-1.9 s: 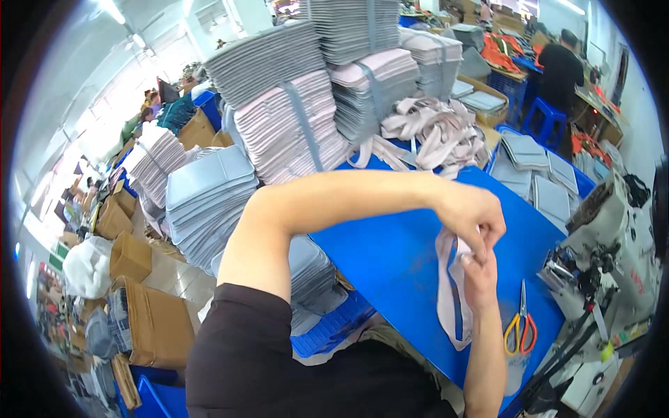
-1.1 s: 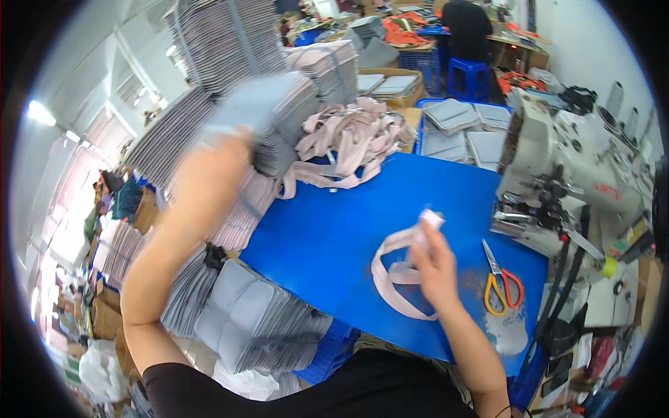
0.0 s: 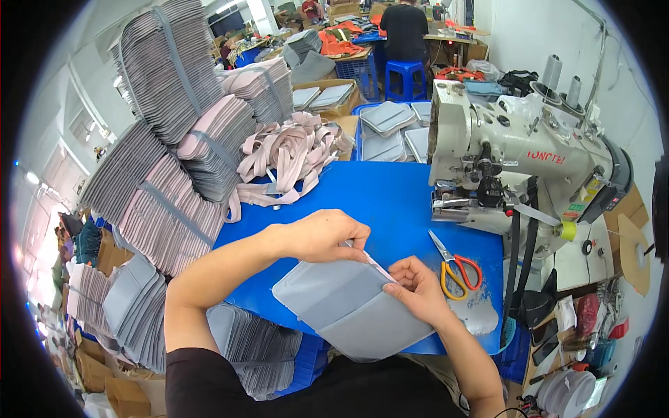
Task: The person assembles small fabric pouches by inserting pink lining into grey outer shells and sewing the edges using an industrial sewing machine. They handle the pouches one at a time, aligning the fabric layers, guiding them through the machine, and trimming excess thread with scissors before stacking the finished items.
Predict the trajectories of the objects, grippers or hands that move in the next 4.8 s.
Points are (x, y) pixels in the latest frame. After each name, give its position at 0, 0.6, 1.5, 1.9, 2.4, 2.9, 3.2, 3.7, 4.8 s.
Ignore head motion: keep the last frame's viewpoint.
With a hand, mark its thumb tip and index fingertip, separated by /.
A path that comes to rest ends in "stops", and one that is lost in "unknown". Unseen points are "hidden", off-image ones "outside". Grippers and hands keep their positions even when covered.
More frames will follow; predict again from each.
pink zipper loop: (379, 270) (387, 270) (398, 271) (396, 267) (392, 263) (389, 258) (388, 265) (385, 232) (391, 263)
left hand: (363, 261)/(353, 253) (370, 255)/(360, 251) (389, 257)/(379, 251) (391, 250)/(384, 247) (390, 250)/(382, 248) (376, 241)/(369, 238) (375, 250)/(369, 247) (391, 108)/(390, 75) (383, 258)/(377, 249)
right hand: (385, 288)/(385, 279) (393, 291)/(389, 285) (402, 294)/(400, 290) (404, 291)/(399, 286) (401, 290)/(398, 285) (395, 286)/(400, 282) (395, 291)/(401, 292) (400, 290)/(405, 291) (397, 284)/(396, 278)

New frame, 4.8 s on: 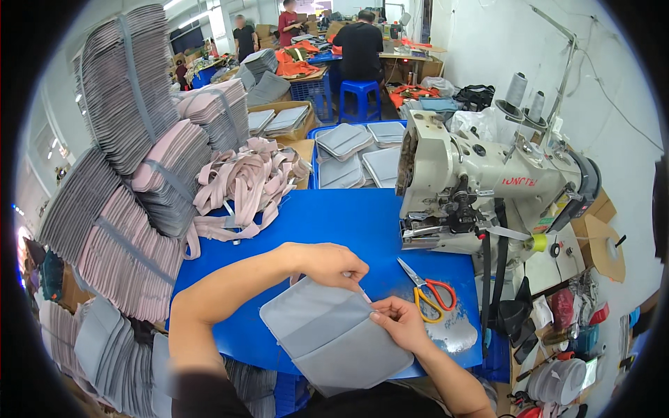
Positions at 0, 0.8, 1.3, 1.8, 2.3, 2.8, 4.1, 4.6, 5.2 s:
pink zipper loop: (365, 296) (361, 288) (370, 292) (369, 285) (364, 291) (366, 290) hidden hidden (391, 313)
grey and pink mesh-pocket panel: (334, 334) (337, 334) (341, 334) (349, 330) (350, 329) (349, 325) (367, 273) (365, 255) (370, 249)
left hand: (356, 292)/(349, 283) (343, 279)/(337, 275) (350, 279)/(344, 278) (342, 273)/(340, 271) (338, 278)/(332, 275) (339, 274)/(334, 271) (393, 200)/(403, 190) (385, 298)/(397, 262) (354, 295)/(395, 277)
right hand: (372, 315)/(371, 309) (378, 315)/(377, 306) (384, 314)/(382, 303) (388, 312)/(395, 308) (384, 316)/(389, 310) (385, 316)/(382, 309) (411, 247)/(401, 247) (415, 244)/(406, 249) (409, 277)/(401, 265)

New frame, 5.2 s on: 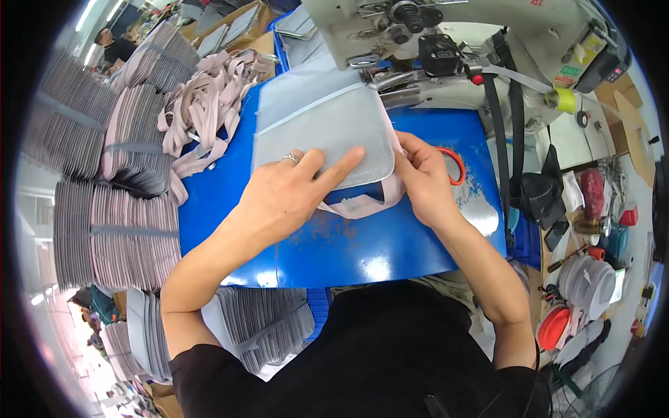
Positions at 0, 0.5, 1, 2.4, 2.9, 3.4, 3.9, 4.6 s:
pink zipper loop: (374, 201) (358, 176) (362, 158) (397, 203) (379, 184) (364, 142) (379, 112) (401, 158)
grey and pink mesh-pocket panel: (322, 123) (314, 93) (285, 68) (325, 150) (311, 108) (292, 63) (294, 141) (345, 161)
left hand: (317, 188)/(360, 154) (308, 131)/(356, 111) (325, 113)/(352, 93) (331, 212)/(369, 174) (315, 160)/(363, 132) (313, 109)/(345, 91) (363, 141)/(362, 123) (353, 241)/(376, 214)
right hand: (388, 149)/(376, 134) (372, 117)/(363, 111) (373, 114)/(364, 109) (405, 204)/(395, 182) (387, 157)/(377, 135) (374, 120)/(365, 107) (381, 132)/(367, 111) (400, 176)/(385, 170)

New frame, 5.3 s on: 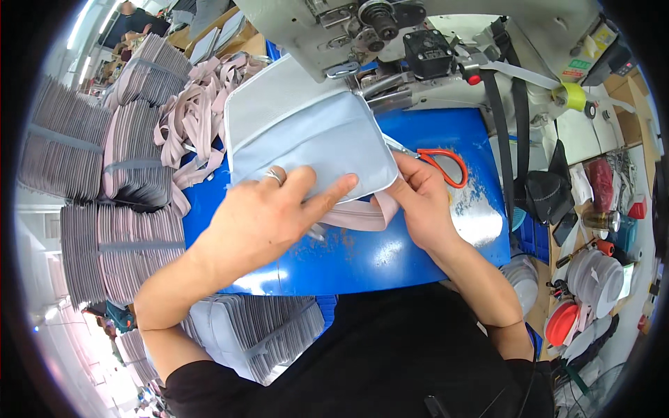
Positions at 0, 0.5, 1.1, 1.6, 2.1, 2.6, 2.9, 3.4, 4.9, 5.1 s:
pink zipper loop: (364, 212) (344, 156) (385, 201) (385, 178) (376, 150) (389, 164) (383, 150) hidden hidden (363, 104)
grey and pink mesh-pocket panel: (305, 134) (301, 86) (285, 149) (308, 155) (302, 159) (318, 159) (314, 142) (297, 107) (295, 155) (304, 161)
left hand: (298, 212)/(351, 180) (279, 128)/(322, 105) (361, 155)/(359, 123) (358, 210)/(368, 164) (332, 191)/(337, 151) (369, 208)/(387, 188) (368, 192)/(385, 169) (350, 133)/(365, 109) (337, 132)/(346, 101) (352, 137)/(352, 112)
right hand: (382, 175)/(368, 156) (363, 118)/(356, 109) (361, 123)/(354, 113) (390, 213)/(383, 190) (367, 172)/(392, 175) (386, 189)/(380, 170) (381, 175)/(373, 153) (365, 115)/(366, 109) (361, 111)/(360, 112) (365, 112)/(361, 112)

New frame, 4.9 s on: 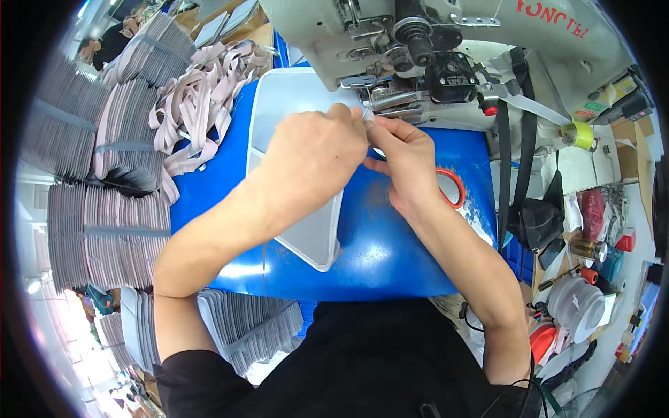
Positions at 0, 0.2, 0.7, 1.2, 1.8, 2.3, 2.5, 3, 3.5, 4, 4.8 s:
pink zipper loop: hidden (369, 115) hidden hidden hidden hidden hidden hidden hidden (312, 201) (320, 209)
grey and pink mesh-pocket panel: (293, 162) (302, 168) (346, 189) (335, 183) (320, 163) (316, 170) (315, 169) (302, 107) (295, 98) (255, 166) (264, 175)
red and yellow scissors: (445, 183) (445, 183) (445, 183) (445, 183) (445, 183) (445, 183) (445, 183) (445, 183) (445, 183) (445, 183) (347, 191)
left hand: (340, 143)/(353, 111) (354, 150)/(357, 123) (348, 163)/(364, 137) (336, 147)/(346, 117) (262, 184)/(245, 149) (252, 180)/(239, 147) (249, 174)/(235, 141) (242, 106)/(230, 82) (255, 112)/(262, 96) (235, 196)/(232, 180) (229, 198)/(228, 184)
right hand: (367, 123)/(365, 123) (371, 124)/(366, 123) (376, 166)/(373, 147) (377, 135)/(363, 125) (481, 106)/(455, 114) (385, 170)/(377, 155) (387, 180)/(375, 159) (402, 130)/(398, 114) unknown

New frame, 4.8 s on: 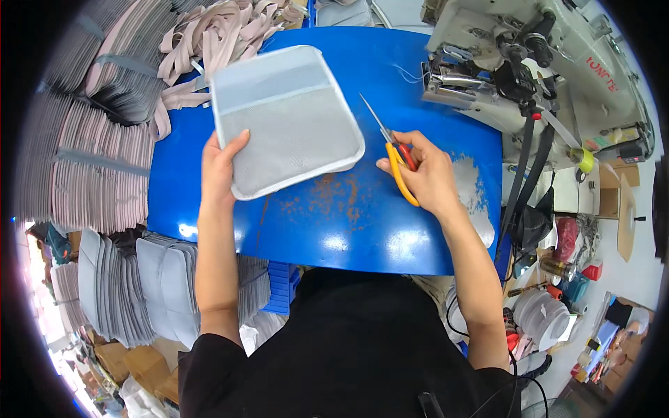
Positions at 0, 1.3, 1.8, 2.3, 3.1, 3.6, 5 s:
pink zipper loop: (343, 167) (303, 148) (345, 138) (345, 138) (342, 175) (356, 203) hidden
grey and pink mesh-pocket panel: (286, 121) (330, 191) (345, 158) (345, 158) (311, 171) (330, 194) hidden
plain grey fabric panel: hidden (86, 291) (326, 262) (353, 250) (331, 243) (338, 261) (353, 157)
red and yellow scissors: (394, 149) (454, 151) stops
left hand: (245, 135)/(244, 121) (102, 331)/(95, 314) (256, 287)/(263, 247) (292, 180)/(292, 193) (279, 189)/(276, 181) (292, 219)/(280, 212) (386, 55)/(375, 52)
right hand: (383, 168)/(401, 142) (378, 177)/(369, 165) (374, 208)/(359, 194) (374, 202)/(388, 205) (384, 199)/(394, 187) (408, 219)/(429, 209) (417, 139)/(408, 143)

